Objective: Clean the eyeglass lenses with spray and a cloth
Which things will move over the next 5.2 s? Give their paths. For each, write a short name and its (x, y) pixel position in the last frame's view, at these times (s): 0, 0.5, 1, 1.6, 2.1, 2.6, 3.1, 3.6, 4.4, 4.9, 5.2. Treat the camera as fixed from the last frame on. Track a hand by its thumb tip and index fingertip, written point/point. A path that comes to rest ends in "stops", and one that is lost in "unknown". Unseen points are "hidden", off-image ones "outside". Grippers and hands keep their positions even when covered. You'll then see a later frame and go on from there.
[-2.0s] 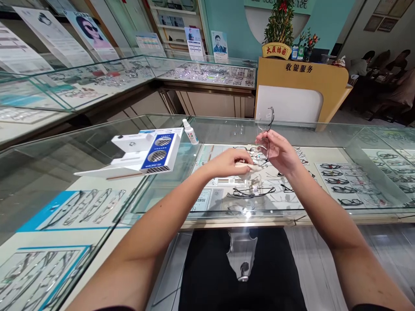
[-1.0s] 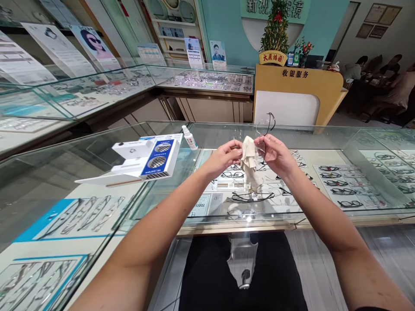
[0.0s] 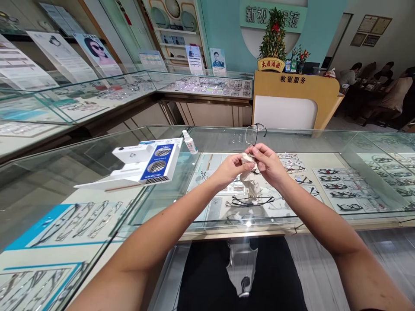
black half-rim eyeglasses: (255, 148) (257, 147) (254, 149) (252, 150) (248, 156) (245, 154) (242, 152) (247, 155) (249, 154) (265, 141) (259, 144)
beige cleaning cloth: (248, 167) (248, 167) (239, 154) (241, 148) (241, 155) (244, 153) (238, 154) (238, 149) (235, 147) (249, 155) (255, 168)
left hand: (259, 165)/(251, 164) (252, 158)/(255, 163) (236, 140)/(243, 142) (227, 136)/(233, 138) (242, 149)/(241, 149) (246, 155)/(240, 146) (245, 156)/(231, 145) (238, 150)/(235, 138) (226, 132)/(234, 138) (241, 146)/(250, 148) (257, 161)/(260, 160)
right hand: (252, 148)/(254, 154) (253, 147)/(254, 152) (252, 150)/(252, 154) (248, 154)/(250, 158) (243, 163)/(246, 166) (240, 164)/(243, 164) (241, 164)/(248, 167) (245, 159)/(249, 165) (247, 159)/(250, 165) (262, 141)/(264, 148) (255, 145)/(258, 151)

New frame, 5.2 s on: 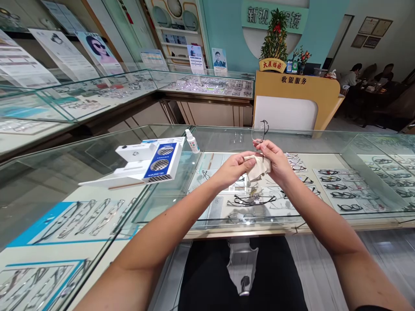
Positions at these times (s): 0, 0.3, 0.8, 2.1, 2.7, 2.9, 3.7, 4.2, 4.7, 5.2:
black half-rim eyeglasses: (262, 143) (259, 145) (267, 141) (262, 65) (260, 76) (262, 78) (263, 70) (260, 70) (266, 64) (265, 59)
beige cleaning cloth: (257, 168) (251, 166) (249, 158) (213, 86) (213, 91) (213, 92) (207, 87) (206, 86) (205, 81) (204, 82)
left hand: (259, 160)/(262, 160) (259, 160)/(254, 152) (247, 146)/(246, 140) (248, 81)/(219, 34) (249, 85)/(226, 66) (250, 87)/(226, 68) (254, 90)/(221, 52) (250, 83)/(221, 50) (244, 84)/(221, 47) (236, 74)/(217, 43)
right hand: (258, 145)/(260, 151) (254, 147)/(257, 154) (265, 140)/(265, 146) (286, 97)/(307, 45) (280, 94)/(288, 85) (284, 89)/(287, 79) (290, 87)/(296, 68) (288, 82)/(292, 70) (287, 83)/(305, 63) (288, 84)/(305, 56)

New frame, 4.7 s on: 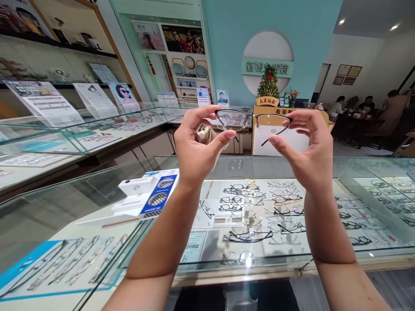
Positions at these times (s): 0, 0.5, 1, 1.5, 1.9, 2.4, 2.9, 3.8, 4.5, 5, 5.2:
black half-rim eyeglasses: (254, 121) (252, 119) (249, 116) (250, 119) (251, 121) (252, 121) (257, 118) (275, 124) (264, 169) (261, 173) (260, 177)
beige cleaning cloth: (206, 134) (205, 134) (202, 138) (205, 138) (207, 139) (209, 142) (227, 158) (237, 175) (235, 183) (238, 206) (237, 202)
left hand: (236, 135)/(219, 109) (230, 129)/(217, 105) (235, 134)/(207, 101) (236, 134)/(214, 101) (237, 132)/(215, 104) (232, 124)/(229, 108) (226, 122)/(233, 116) (253, 133)/(260, 153) (238, 186)/(237, 186) (255, 185)/(257, 190) (251, 181)/(249, 185)
right hand: (270, 135)/(284, 119) (270, 137)/(281, 118) (279, 131)/(283, 110) (294, 117)/(288, 119) (296, 118)/(287, 118) (293, 119)/(285, 122) (295, 128)/(284, 105) (262, 142)/(260, 135) (258, 171)/(261, 172) (257, 177)/(249, 169) (258, 182)/(247, 170)

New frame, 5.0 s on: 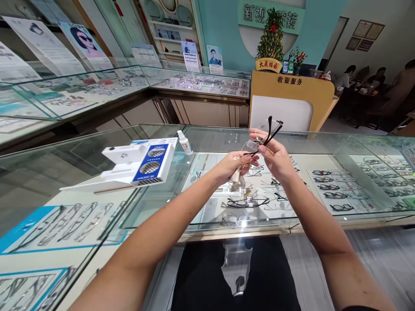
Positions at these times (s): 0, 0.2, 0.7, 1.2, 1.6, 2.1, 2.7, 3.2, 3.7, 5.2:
black half-rim eyeglasses: (262, 142) (261, 145) (257, 143) (256, 144) (253, 154) (245, 164) (242, 186) (247, 187) stops
beige cleaning cloth: (236, 175) (235, 172) (228, 166) (232, 168) (232, 176) (228, 156) (224, 151) (219, 145) (229, 153) (231, 156)
clear thin-framed eyeglasses: hidden hidden hidden hidden hidden hidden hidden (238, 145) (247, 148) (254, 146)
left hand: (254, 155)/(255, 162) (250, 150)/(247, 156) (247, 144)/(241, 149) (246, 142)/(240, 145) (249, 152)/(242, 156) (235, 157)/(233, 160) (241, 173)/(239, 176) (239, 146)/(235, 151) (250, 150)/(246, 152) (251, 153)/(244, 147)
right hand: (257, 146)/(248, 139) (258, 151)/(246, 139) (257, 141)/(248, 138) (253, 144)/(246, 140) (245, 158)/(239, 146) (251, 178)/(255, 175) (245, 191)/(249, 187) (265, 134)/(273, 148) (246, 148)/(250, 153) (242, 159)/(239, 151)

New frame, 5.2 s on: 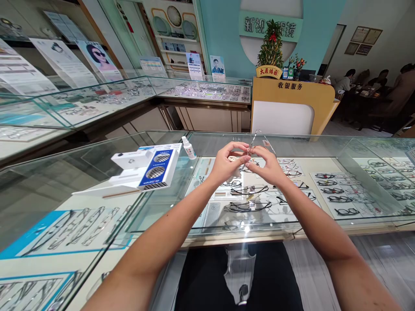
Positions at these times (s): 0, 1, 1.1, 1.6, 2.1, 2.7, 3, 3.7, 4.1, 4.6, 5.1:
beige cleaning cloth: (233, 160) (212, 159) (212, 159) (212, 159) (212, 159) (212, 159) (212, 159) (212, 159) (212, 159) (212, 159) (216, 155)
clear thin-framed eyeglasses: (255, 149) (265, 143) (266, 143) (265, 142) (257, 148) (250, 157) (257, 148) (261, 143) stops
small white spray bottle: (189, 148) (189, 148) (189, 148) (199, 134) (222, 151) (234, 153) (233, 155) (196, 147) (188, 144) stops
left hand: (253, 157)/(246, 151) (199, 139)/(189, 133) (196, 142)/(182, 134) (213, 130)/(208, 132) (212, 124)/(230, 157) (239, 145)/(239, 157) (242, 148)/(239, 159) unknown
right hand: (244, 162)/(241, 155) (256, 147)/(253, 155) (256, 147)/(253, 155) (257, 148)/(253, 155) (252, 153)/(247, 162) (246, 160)/(243, 170) (254, 150)/(245, 156) (256, 147)/(249, 150) stops

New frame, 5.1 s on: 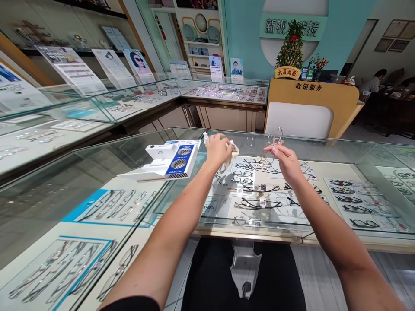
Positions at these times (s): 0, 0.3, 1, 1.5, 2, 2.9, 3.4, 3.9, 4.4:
beige cleaning cloth: (231, 153) (237, 144) (238, 164) (251, 167) (262, 166) (263, 167) (269, 168) (294, 118) (281, 115)
clear thin-framed eyeglasses: (276, 145) (275, 144) (267, 149) (266, 149) (274, 145) (277, 143) (277, 140) (305, 65) (293, 71)
left hand: (230, 146)/(230, 148) (223, 128)/(223, 130) (243, 142)/(238, 145) (256, 149)/(250, 149) (263, 151)/(260, 152) (261, 151)/(264, 157) (268, 159)/(269, 156) (299, 100)/(286, 110) (293, 102)/(282, 105)
right hand: (271, 147)/(263, 151) (271, 146)/(264, 150) (263, 154)/(254, 157) (262, 154)/(253, 158) (269, 151)/(259, 153) (271, 150)/(259, 149) (270, 148)/(258, 147) (298, 76)/(270, 84) (295, 84)/(262, 93)

